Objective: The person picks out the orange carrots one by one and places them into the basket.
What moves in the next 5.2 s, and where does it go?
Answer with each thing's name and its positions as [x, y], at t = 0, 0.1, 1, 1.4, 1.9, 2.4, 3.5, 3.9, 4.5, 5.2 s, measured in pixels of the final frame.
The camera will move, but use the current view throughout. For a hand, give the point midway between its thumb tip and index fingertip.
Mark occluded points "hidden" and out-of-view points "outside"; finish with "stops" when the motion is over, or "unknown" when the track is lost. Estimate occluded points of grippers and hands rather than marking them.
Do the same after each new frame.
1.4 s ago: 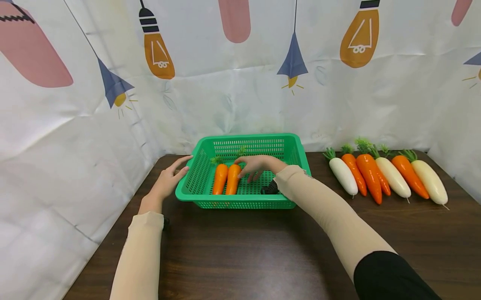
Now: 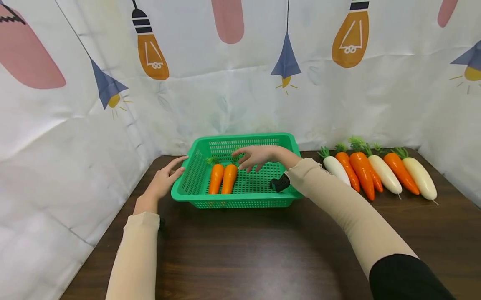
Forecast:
right hand: [228, 162] [228, 162] [250, 161] [270, 161] [298, 157] [328, 151] [359, 161] stops

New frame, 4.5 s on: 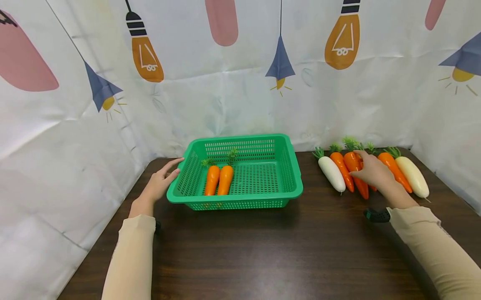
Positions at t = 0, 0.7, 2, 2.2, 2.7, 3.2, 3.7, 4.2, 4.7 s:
deep orange carrot: [356, 172] [356, 172] [361, 170] [362, 170] [361, 164] [347, 160] [336, 155] [322, 152] [309, 151]
right hand: [349, 162] [350, 160] [354, 158] [355, 157] [351, 150] [339, 145] [329, 138] [317, 137] [304, 135]

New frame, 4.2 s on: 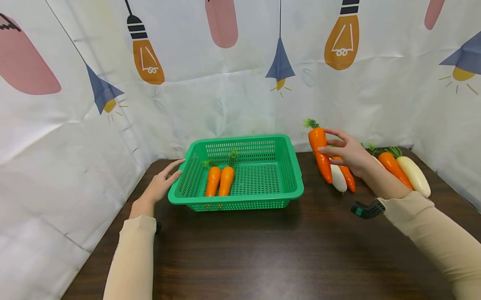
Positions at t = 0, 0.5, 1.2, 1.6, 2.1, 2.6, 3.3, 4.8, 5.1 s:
deep orange carrot: [320, 152] [309, 151] [293, 145] [283, 146] [273, 146] [265, 144] [257, 145] [248, 156] [248, 153]
right hand: [317, 137] [304, 136] [287, 132] [277, 133] [266, 134] [257, 133] [249, 134] [236, 143] [238, 141]

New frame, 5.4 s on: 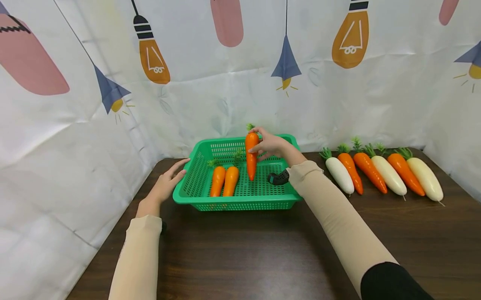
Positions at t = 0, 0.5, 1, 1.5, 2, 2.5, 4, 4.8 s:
deep orange carrot: [252, 154] [250, 164] [250, 171] [247, 176] [244, 178] [244, 179] [238, 181] [240, 181]
right hand: [241, 142] [237, 153] [237, 162] [234, 167] [235, 168] [236, 168] [232, 173] [238, 166]

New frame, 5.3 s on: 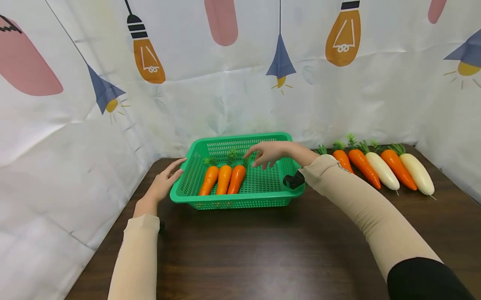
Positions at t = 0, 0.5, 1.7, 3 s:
right hand: [242, 163] [253, 157] [320, 144] [388, 157]

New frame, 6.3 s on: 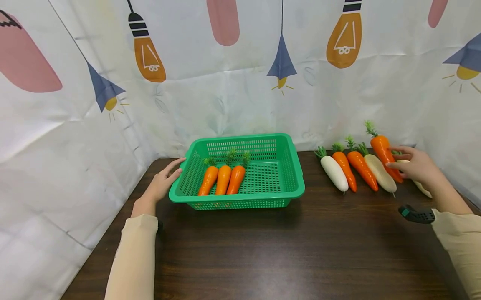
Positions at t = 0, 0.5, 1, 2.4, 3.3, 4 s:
deep orange carrot: [386, 157] [368, 154] [356, 152] [313, 149] [289, 143] [276, 141]
right hand: [385, 155] [369, 152] [356, 151] [313, 145] [289, 140] [273, 138]

